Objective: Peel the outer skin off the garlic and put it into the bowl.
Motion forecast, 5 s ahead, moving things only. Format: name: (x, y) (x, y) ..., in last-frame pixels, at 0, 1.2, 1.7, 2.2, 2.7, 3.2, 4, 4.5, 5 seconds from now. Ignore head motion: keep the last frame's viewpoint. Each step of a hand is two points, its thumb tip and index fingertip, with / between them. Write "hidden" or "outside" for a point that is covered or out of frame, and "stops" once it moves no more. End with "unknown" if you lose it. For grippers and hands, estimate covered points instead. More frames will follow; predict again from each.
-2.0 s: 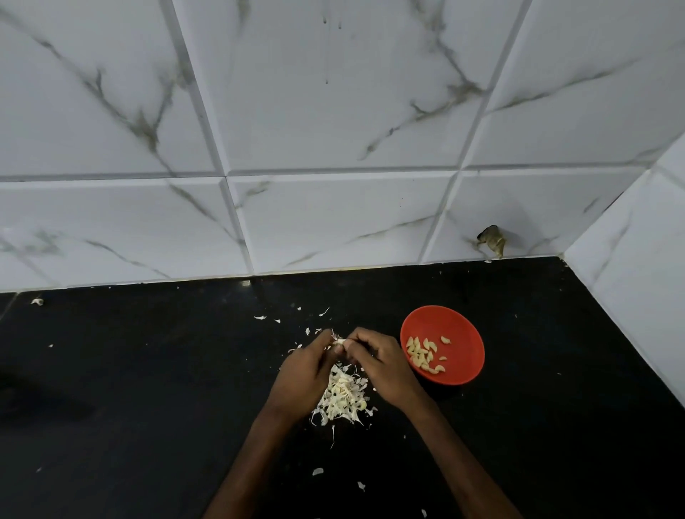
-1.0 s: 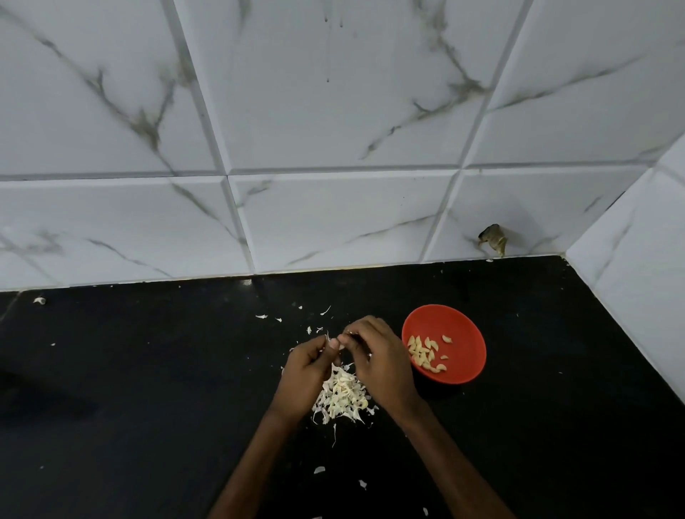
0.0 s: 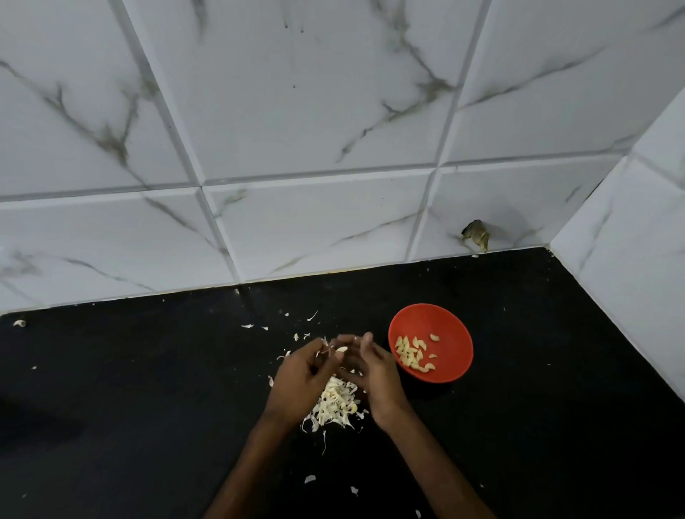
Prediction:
garlic clove: (341, 350) (330, 362) (330, 363) (331, 358) (333, 352) (329, 348) (323, 358) (320, 365) (329, 360)
left hand: (342, 352)/(337, 362) (330, 367)/(331, 382) (330, 365)/(329, 386) (329, 363)/(330, 382) (317, 355)/(323, 375) (334, 375)/(299, 393) (321, 356)/(328, 374) (318, 362)/(311, 377) (323, 355)/(322, 366)
right hand: (361, 336)/(338, 344) (335, 353)/(344, 370) (333, 351)/(340, 371) (333, 344)/(335, 371) (333, 342)/(332, 368) (331, 347)/(332, 362) (335, 362)/(330, 368) (333, 352)/(335, 363) (333, 350)/(338, 363)

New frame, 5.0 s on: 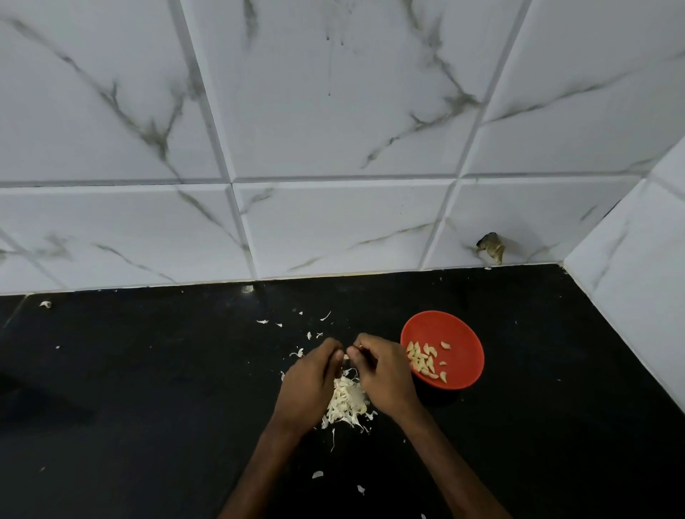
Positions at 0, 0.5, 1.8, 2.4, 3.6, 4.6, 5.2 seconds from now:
garlic clove: (346, 356) (343, 350) (343, 345) hidden (326, 353) (327, 341) (324, 339)
left hand: (341, 351)/(339, 362) (338, 335)/(339, 374) (341, 345)/(350, 341) (335, 345)/(344, 345) (324, 339)/(323, 370) (323, 343)/(325, 348) (325, 341)/(335, 345)
right hand: (350, 347)/(355, 360) (349, 338)/(351, 353) (345, 327)/(348, 356) (339, 329)/(349, 353) (330, 340)/(345, 361) (333, 338)/(337, 352) (330, 340)/(330, 349)

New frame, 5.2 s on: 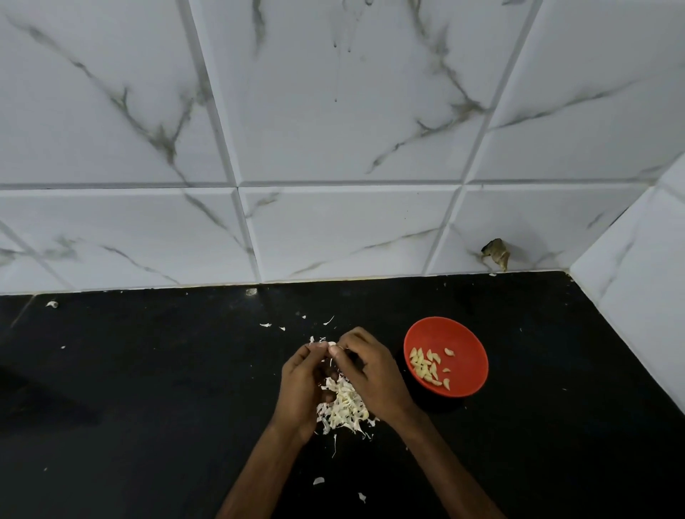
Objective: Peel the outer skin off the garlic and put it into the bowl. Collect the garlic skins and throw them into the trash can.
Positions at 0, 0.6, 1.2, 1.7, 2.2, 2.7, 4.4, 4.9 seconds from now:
garlic clove: (326, 344) (335, 344) (323, 340) (340, 344) hidden hidden hidden hidden
pile of garlic skins: (346, 407) (346, 407) (346, 407) (346, 407) (346, 407) (346, 407) (300, 395) (268, 401)
left hand: (328, 346)/(338, 351) (331, 350)/(344, 347) (324, 346)/(330, 337) (344, 356)/(337, 350) (422, 366)/(421, 358) (294, 336)/(284, 316) (259, 380)/(290, 373) unknown
right hand: (332, 345)/(333, 355) (339, 343)/(336, 355) (350, 347)/(345, 361) (346, 401)/(356, 395) (407, 413)/(401, 401) (329, 439)/(373, 383) (301, 367)/(291, 377) (277, 394)/(271, 388)

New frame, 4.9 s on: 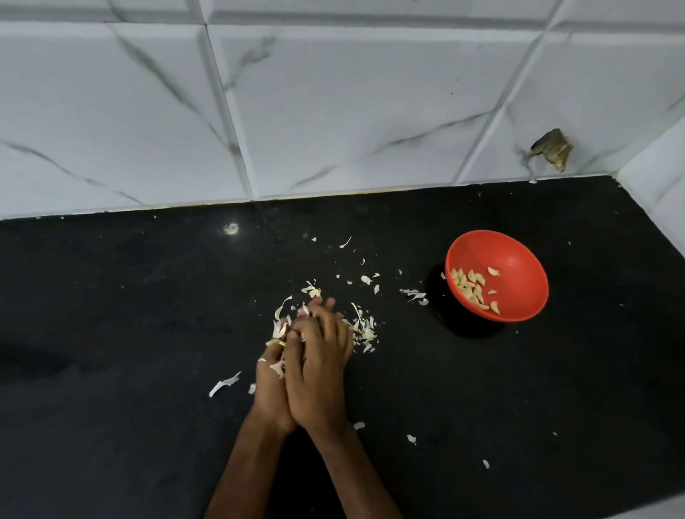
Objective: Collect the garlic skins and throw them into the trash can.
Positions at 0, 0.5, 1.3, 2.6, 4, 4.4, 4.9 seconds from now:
pile of garlic skins: (291, 342) (298, 347) (165, 405) (246, 391) outside outside (27, 502)
right hand: (299, 333)/(290, 326) (362, 294)/(355, 278) (277, 307)/(281, 306) (300, 355)/(299, 354) (115, 482)/(126, 449) (322, 396)/(330, 389) (308, 257)/(320, 234)

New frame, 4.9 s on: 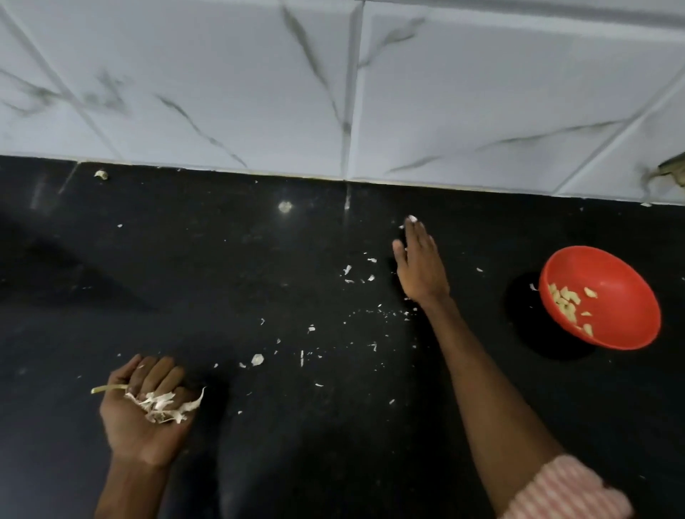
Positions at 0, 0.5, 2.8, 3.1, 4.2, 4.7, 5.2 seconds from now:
pile of garlic skins: (161, 406) (96, 481) (346, 364) (409, 379) hidden hidden outside
left hand: (169, 353)/(161, 383) (103, 423)/(92, 459) unknown
right hand: (397, 242)/(410, 222) (216, 380)/(217, 344) (360, 349)/(340, 314) (439, 349)/(422, 325) (271, 311)/(257, 289) (160, 414)/(189, 349) (259, 458)/(235, 454)

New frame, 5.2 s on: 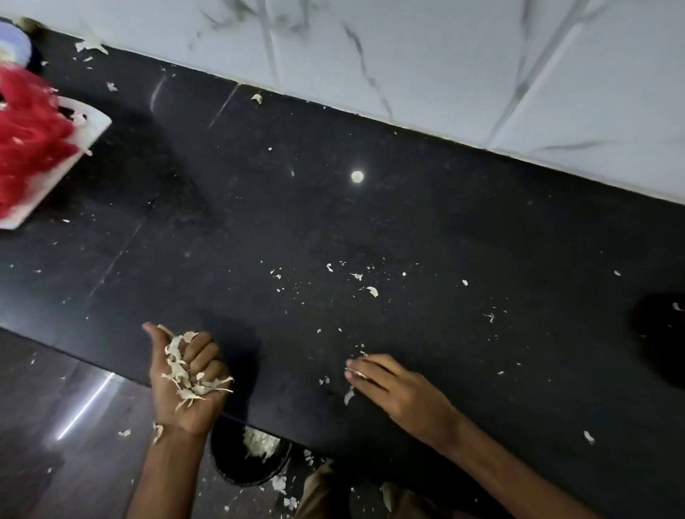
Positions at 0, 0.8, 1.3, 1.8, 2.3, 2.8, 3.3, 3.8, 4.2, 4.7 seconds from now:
pile of garlic skins: (189, 373) (338, 332) (396, 285) (414, 281) (224, 312) (216, 455) (194, 491) (213, 448) (290, 434) (325, 442)
right hand: (373, 382)/(349, 373) (328, 371)/(317, 327) (371, 352)/(390, 282) (524, 370)/(586, 345) (349, 290)/(366, 249) (360, 382)/(331, 363) (291, 379)/(334, 318) (315, 381)/(299, 359) (378, 405)/(360, 401) (344, 434)/(328, 433)

